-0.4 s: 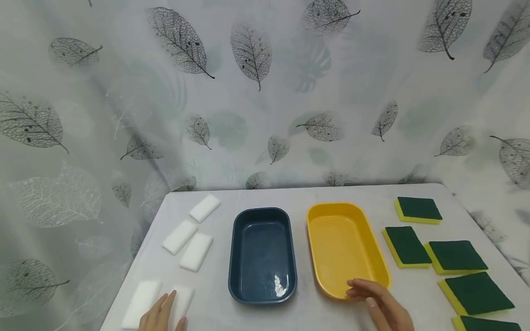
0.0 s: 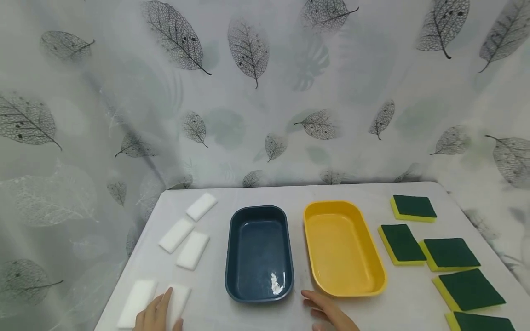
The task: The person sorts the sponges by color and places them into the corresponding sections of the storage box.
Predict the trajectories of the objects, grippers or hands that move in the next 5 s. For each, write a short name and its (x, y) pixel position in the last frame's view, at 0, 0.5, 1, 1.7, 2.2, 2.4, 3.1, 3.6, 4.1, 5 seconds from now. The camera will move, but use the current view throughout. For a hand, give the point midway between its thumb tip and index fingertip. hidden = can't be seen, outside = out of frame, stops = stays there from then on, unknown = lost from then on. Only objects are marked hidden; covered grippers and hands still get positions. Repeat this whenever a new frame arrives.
white rectangular sponge: (175, 306) (183, 296) (202, 269) (247, 261) (263, 272) (265, 275) (265, 284) stops
left hand: (177, 308) (185, 295) (205, 270) (249, 268) (268, 279) (270, 284) (273, 277) (253, 255) (230, 242) (185, 250)
right hand: (306, 305) (295, 286) (293, 272) stops

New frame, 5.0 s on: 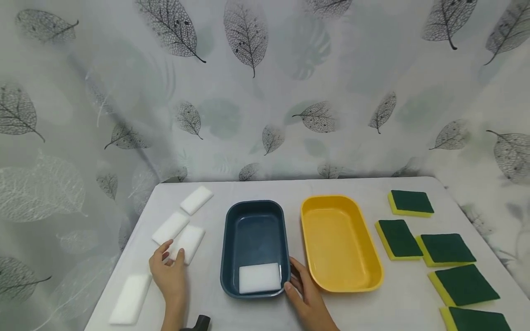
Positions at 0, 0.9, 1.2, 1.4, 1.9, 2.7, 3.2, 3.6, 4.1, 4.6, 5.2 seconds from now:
white rectangular sponge: (187, 244) (189, 242) (192, 242) (196, 243) (197, 235) (229, 226) (247, 232) (259, 247) (262, 254) stops
left hand: (179, 245) (186, 248) (189, 248) (192, 248) (196, 238) (224, 223) (241, 226) (257, 239) (259, 247) (262, 248) (254, 239)

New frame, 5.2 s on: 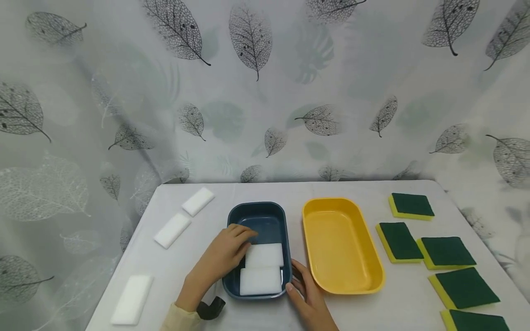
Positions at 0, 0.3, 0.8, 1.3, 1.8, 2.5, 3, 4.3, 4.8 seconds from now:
white rectangular sponge: (171, 230) (171, 230) (171, 230) (171, 230) (174, 226) (172, 228) (172, 227) (216, 214) (245, 219)
left hand: (257, 241) (244, 230) (215, 220) (184, 225) (173, 228) (166, 233) (165, 230) (206, 212) (236, 214)

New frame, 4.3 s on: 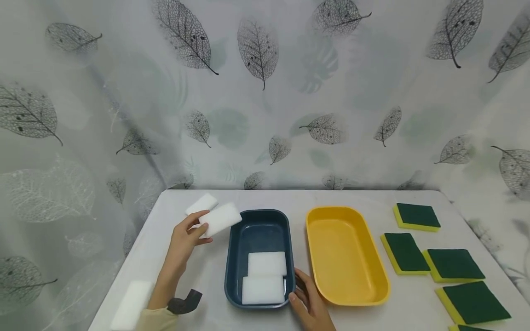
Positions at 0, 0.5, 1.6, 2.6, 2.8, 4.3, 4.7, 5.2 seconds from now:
white rectangular sponge: (220, 220) (250, 225) (269, 240) stops
left hand: (209, 218) (240, 221) (261, 238) (262, 242) (262, 243) (210, 204) (201, 208) (199, 212)

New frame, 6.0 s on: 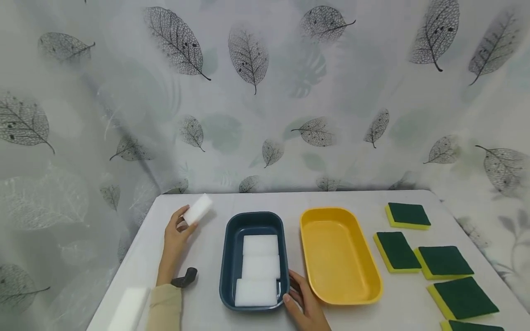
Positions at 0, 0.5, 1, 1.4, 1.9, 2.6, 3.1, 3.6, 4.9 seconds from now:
white rectangular sponge: (197, 210) (215, 212) (232, 216) (243, 226) (252, 241) (259, 252) stops
left hand: (196, 215) (213, 218) (227, 221) (239, 230) (248, 245) (256, 254) (256, 251) (256, 252) (207, 255)

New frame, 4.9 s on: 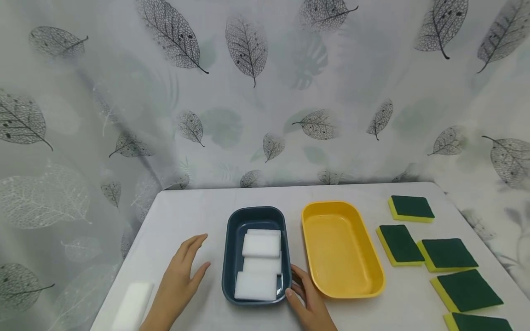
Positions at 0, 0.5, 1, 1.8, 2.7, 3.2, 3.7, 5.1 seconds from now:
white rectangular sponge: (132, 307) (132, 307) (132, 307) (136, 302) (157, 288) (190, 266) (221, 255) (259, 267)
left hand: (209, 251) (188, 259) (161, 270) (142, 297) (161, 282) (193, 263) (224, 257) (261, 283)

